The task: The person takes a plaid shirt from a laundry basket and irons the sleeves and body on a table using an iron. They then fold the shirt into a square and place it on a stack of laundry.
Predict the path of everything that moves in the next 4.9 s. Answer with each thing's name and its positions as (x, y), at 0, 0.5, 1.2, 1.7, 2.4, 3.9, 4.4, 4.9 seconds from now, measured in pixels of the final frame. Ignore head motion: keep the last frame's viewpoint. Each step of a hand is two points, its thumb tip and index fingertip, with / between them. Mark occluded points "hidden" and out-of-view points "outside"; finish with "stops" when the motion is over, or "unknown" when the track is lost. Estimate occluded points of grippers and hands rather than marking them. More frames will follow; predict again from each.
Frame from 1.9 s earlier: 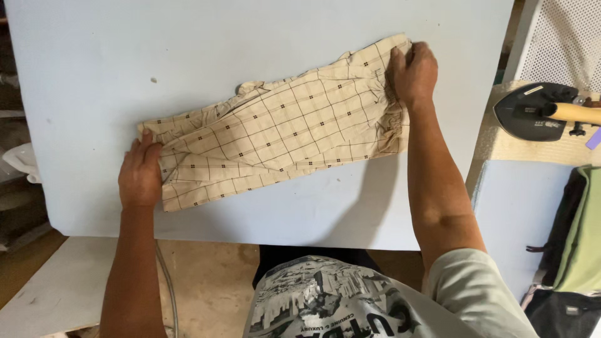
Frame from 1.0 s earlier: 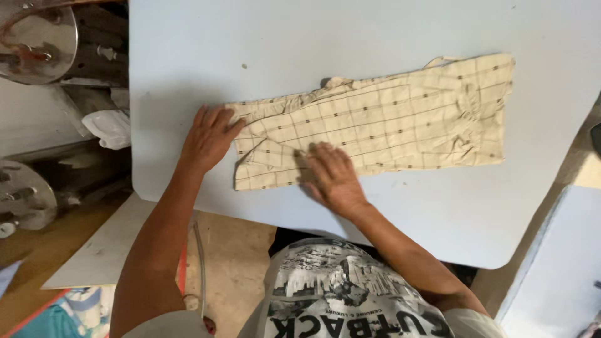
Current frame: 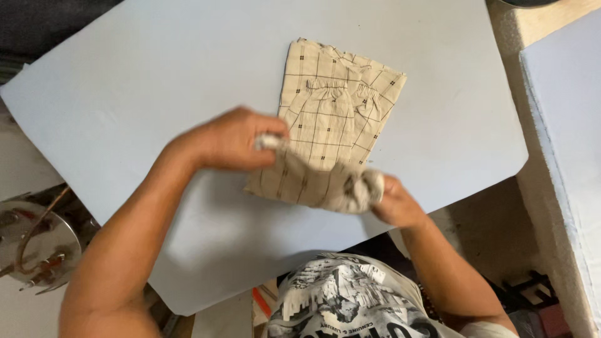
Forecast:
beige plaid shirt: (329, 131) (335, 124) (335, 114) (341, 118) (375, 122) (401, 128) (393, 136) (388, 134)
left hand: (268, 159)/(279, 151) (324, 51)/(317, 31) (290, 166)/(272, 155) (286, 161)/(279, 153) (345, 164)/(323, 155) (380, 195)/(366, 197) (384, 202)/(378, 201) (377, 200)/(377, 199)
right hand: (363, 191)/(347, 184) (394, 79)/(388, 85) (295, 122)/(277, 119) (280, 118)/(293, 113) (412, 153)/(417, 145) (437, 68)/(441, 55) (357, 90)/(351, 85) (325, 97)/(324, 87)

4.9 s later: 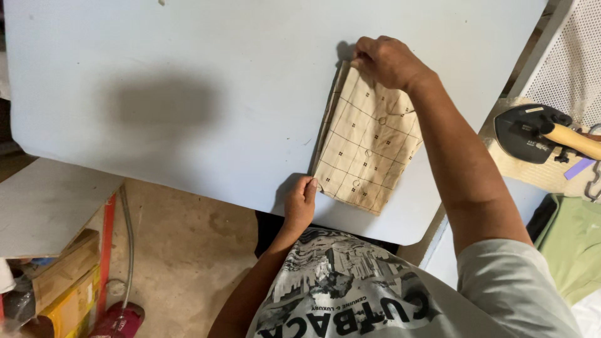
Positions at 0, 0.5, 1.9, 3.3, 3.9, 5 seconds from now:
beige plaid shirt: (368, 136) (372, 142) (378, 135) (366, 148) (363, 149) (376, 140)
black steam iron with wooden handle: (535, 132) (535, 132) (535, 132) (379, 96) (378, 97) (364, 184)
left hand: (316, 181)/(314, 182) (346, 148)/(335, 114) (365, 162)/(358, 126) (344, 167)/(334, 134) (324, 180)/(318, 179) (311, 118)/(308, 118)
right hand: (353, 62)/(357, 56) (338, 65)/(345, 62) (360, 182)/(388, 155) (374, 81)/(386, 75) (374, 84)/(387, 76) (364, 192)/(375, 187)

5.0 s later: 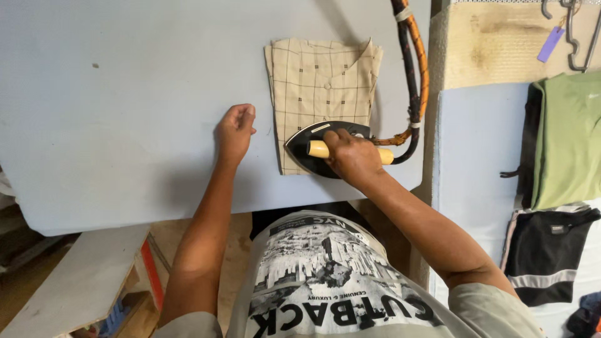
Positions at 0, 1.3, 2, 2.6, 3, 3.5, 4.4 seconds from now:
black steam iron with wooden handle: (331, 148) (366, 68) (309, 148) (356, 134) (379, 84) (393, 58) (497, 14)
left hand: (252, 108)/(253, 110) (276, 103)/(268, 109) (253, 140)/(252, 143) (273, 113)/(269, 118) (286, 114)/(277, 117) (286, 112)/(279, 116) (300, 135)/(282, 132)
right hand: (327, 154)/(334, 144) (360, 46)/(371, 35) (301, 146)/(301, 146) (350, 134)/(351, 125) (372, 77)/(378, 69) (381, 45)/(398, 42) (474, 70)/(490, 62)

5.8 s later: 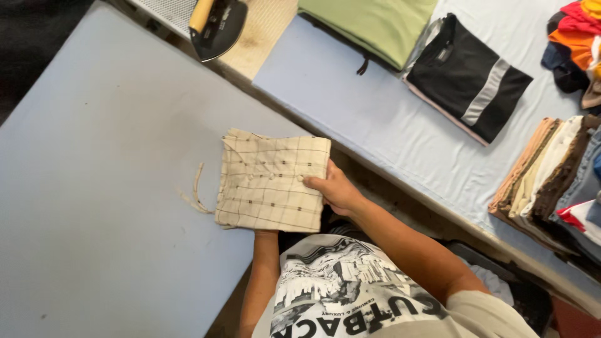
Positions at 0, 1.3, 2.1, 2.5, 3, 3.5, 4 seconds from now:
beige plaid shirt: (272, 182) outside outside stops
left hand: (246, 193)/(266, 173) outside outside outside outside outside outside
right hand: (306, 182)/(308, 162) outside (409, 7)/outside outside outside outside outside

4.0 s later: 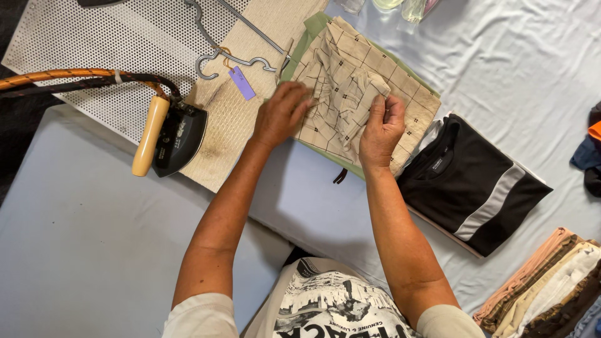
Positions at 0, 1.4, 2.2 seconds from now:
left hand: (308, 102)/(307, 90) (308, 106)/(310, 99) (307, 127)/(310, 121)
right hand: (378, 98)/(376, 100) (378, 102)/(375, 104) (318, 104)/(321, 100)

